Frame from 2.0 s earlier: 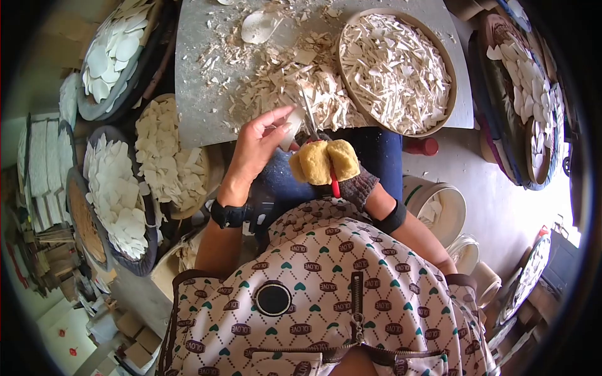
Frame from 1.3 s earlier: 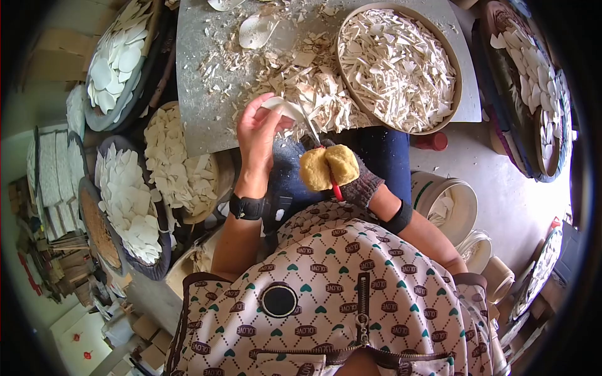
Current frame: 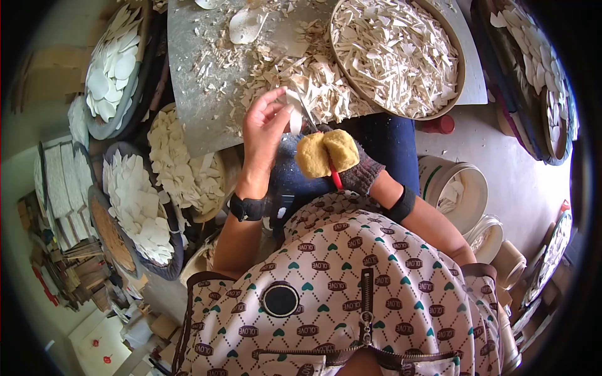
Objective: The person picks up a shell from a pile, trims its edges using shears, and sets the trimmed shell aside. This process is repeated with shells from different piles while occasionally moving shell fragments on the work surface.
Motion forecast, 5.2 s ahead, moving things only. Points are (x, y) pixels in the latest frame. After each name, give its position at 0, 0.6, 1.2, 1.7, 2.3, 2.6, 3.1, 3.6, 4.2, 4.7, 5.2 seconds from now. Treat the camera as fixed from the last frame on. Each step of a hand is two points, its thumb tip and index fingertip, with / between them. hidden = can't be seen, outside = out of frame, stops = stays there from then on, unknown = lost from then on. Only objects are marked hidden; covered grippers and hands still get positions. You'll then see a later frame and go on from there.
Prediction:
shears with yellow padded red handles: (319, 136) (311, 150) (306, 154) (322, 154) (327, 135) stops
narrow white shell piece: (294, 111) (269, 125) hidden hidden hidden hidden hidden hidden hidden hidden hidden
large oval white shell: (246, 25) (246, 25) (246, 25) (249, 25) (256, 87) (283, 106) (280, 106) (272, 98) (282, 108) (274, 104) (276, 102)
left hand: (289, 107)/(283, 91) (264, 125)/(267, 117) (161, 116)/(158, 109) (241, 32)/(227, 25) (255, 96)/(243, 81) (286, 120)/(253, 97) (277, 113)/(260, 87) (273, 102)/(256, 81) (279, 111)/(270, 90) (274, 108)/(248, 90) (278, 108)/(259, 83)
right hand: (321, 149)/(310, 143) (315, 160)/(307, 162) (315, 160)/(305, 157) (324, 173)/(319, 160) (330, 146)/(318, 145) (321, 149)/(310, 140) (325, 161)/(316, 148) (317, 174)/(312, 155) (320, 169)/(318, 151) (315, 155)/(311, 146) (318, 167)/(312, 152)

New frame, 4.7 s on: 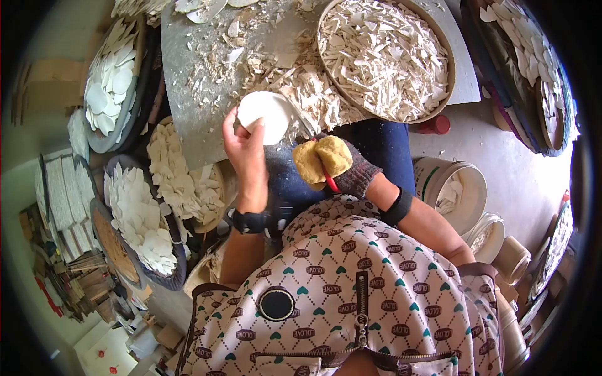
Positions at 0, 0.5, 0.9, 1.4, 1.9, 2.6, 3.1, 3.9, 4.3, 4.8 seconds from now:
shears with yellow padded red handles: (315, 142) (315, 144) (318, 145) (319, 143) (320, 144) (303, 156) (301, 164) (314, 168) (316, 163) (309, 145)
large oval white shell: (264, 117) (266, 115) (272, 120) (274, 128) (264, 119) (239, 127) (147, 191) hidden hidden hidden
small white shell fragment: (233, 28) (233, 28) (233, 28) (233, 28) hidden hidden hidden (228, 25) (218, 71) (274, 127)
left hand: (264, 120)/(240, 104) (268, 121)/(249, 97) (273, 128)/(264, 98) (272, 131)/(272, 107) (260, 123)/(241, 107) (246, 123)/(231, 105) (150, 194)/(151, 182) (228, 31)/(223, 31) (227, 74)/(220, 70) (275, 128)/(271, 115)
right hand: (307, 164)/(303, 156) (309, 176)/(303, 162) (312, 172)/(306, 161) (317, 162)/(308, 156) (314, 178)/(310, 161) (324, 157)/(302, 165) (307, 172)/(301, 174) (319, 191)/(314, 177) (320, 185)/(313, 169) (310, 154)/(300, 152)

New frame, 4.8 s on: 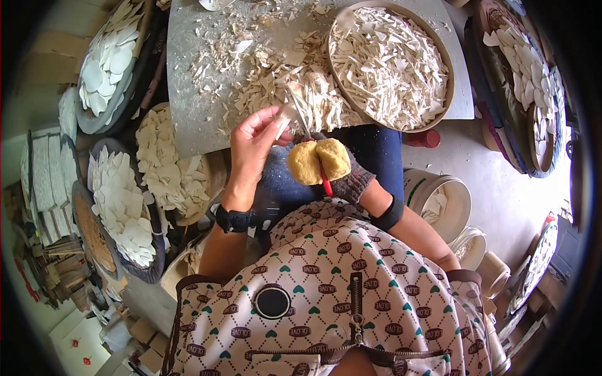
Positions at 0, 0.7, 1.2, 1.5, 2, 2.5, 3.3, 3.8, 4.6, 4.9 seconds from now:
shears with yellow padded red handles: (311, 142) (308, 150) (309, 142) (311, 141) (303, 153) (307, 158) (318, 157) (328, 165) (316, 171) (319, 148)
pointed white shell fragment: (243, 46) (243, 46) (243, 46) (243, 46) (243, 46) (231, 50) hidden hidden hidden hidden
small rounded white shell piece: outside outside outside outside outside outside outside outside (254, 55) (273, 89)
left hand: (281, 121)/(277, 108) (272, 108)/(267, 93) (284, 108)/(280, 102) (283, 109)/(280, 103) (151, 126)/(146, 120) (219, 54)/(221, 51) (287, 26)/(280, 22) outside (252, 63)/(255, 50) (266, 92)/(267, 78)
right hand: (311, 151)/(301, 148) (303, 179)/(300, 165) (303, 172)/(300, 158) (306, 168)/(303, 155) (302, 169)/(298, 159) (307, 173)/(303, 162) (323, 161)/(314, 160) (330, 154)/(321, 163) (322, 187)/(314, 178) (325, 154)/(315, 155)

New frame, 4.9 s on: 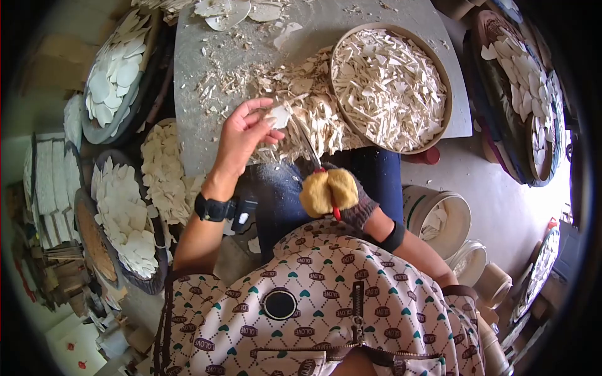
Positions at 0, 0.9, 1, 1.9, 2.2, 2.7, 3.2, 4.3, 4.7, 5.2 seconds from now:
small rounded white shell piece: (278, 117) (293, 135) (292, 131) (292, 136) (291, 131) (288, 134) (266, 138) hidden hidden hidden
angular white shell fragment: (293, 28) (293, 28) (293, 28) (293, 28) (293, 28) (293, 28) (293, 28) (295, 27) (283, 69) (290, 116)
left hand: (272, 119)/(272, 105) (286, 135)/(279, 123) (286, 134)/(281, 119) (291, 134)/(287, 122) (289, 130)/(283, 120) (285, 132)/(284, 121) (268, 138)/(266, 127) (292, 25)/(289, 22) (286, 60)/(288, 58) (289, 124)/(281, 113)
right hand: (327, 177)/(317, 178) (315, 182)/(309, 173) (315, 181)/(307, 175) (313, 181)/(306, 177) (309, 190)/(308, 177) (321, 173)/(310, 171) (315, 176)/(306, 180) (320, 195)/(316, 186) (332, 172)/(322, 174) (319, 178)/(311, 169)

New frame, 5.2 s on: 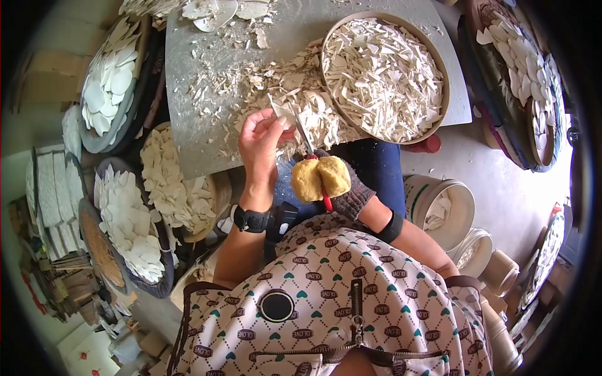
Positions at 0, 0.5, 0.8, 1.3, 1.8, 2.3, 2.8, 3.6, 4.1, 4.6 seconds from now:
shears with yellow padded red handles: (313, 158) (321, 158) (316, 166) (309, 175) (321, 170) (321, 178) (320, 178) (320, 176) (321, 157) (322, 158)
angular white shell fragment: (283, 113) (287, 125) (260, 140) hidden hidden hidden hidden hidden hidden hidden
broad jagged white shell: outside outside outside outside outside outside outside (235, 99) (276, 137) (275, 129)
left hand: (281, 121)/(272, 110) (284, 125)/(284, 116) (248, 142)/(252, 135) (186, 77)/(187, 69) (271, 19)/(274, 16) outside outside (235, 107)/(231, 92) (263, 148)/(259, 127) (266, 136)/(252, 123)
right hand: (315, 174)/(306, 165) (323, 171)/(313, 167) (317, 185)/(313, 178) (314, 182)/(306, 181) (328, 178)/(319, 173) (320, 171)/(314, 179) (320, 166)/(313, 178) (325, 164)/(315, 177) (335, 158)/(320, 157) (330, 168)/(318, 163)

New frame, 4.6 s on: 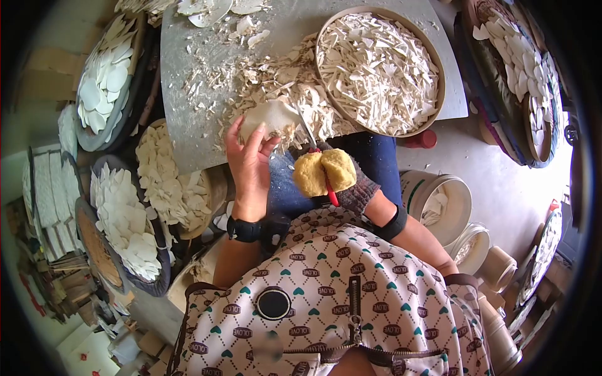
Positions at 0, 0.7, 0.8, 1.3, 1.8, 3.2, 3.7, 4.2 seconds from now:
shears with yellow padded red handles: (316, 150) (317, 150) (315, 150) (308, 149) (300, 143) (289, 171) (298, 206) (319, 148)
broad jagged white shell: (269, 121) (278, 112) (283, 102) (293, 99) (295, 84) (295, 84) (298, 84) (261, 83)
small squarish white shell piece: hidden hidden hidden hidden (266, 113) (181, 152) hidden hidden
left hand: (259, 128)/(246, 116) (281, 125)/(255, 97) (277, 122)/(251, 100) (267, 116)/(261, 102) (258, 113)/(255, 103) (184, 156)/(179, 147) (287, 81)/(279, 73) (251, 89)/(241, 82)
right hand: (325, 160)/(313, 155) (326, 158)/(312, 157) (323, 160)/(311, 160) (310, 164)/(300, 164) (295, 168)/(288, 158) (293, 188)/(287, 178) (300, 213)/(292, 200) (326, 160)/(310, 159)

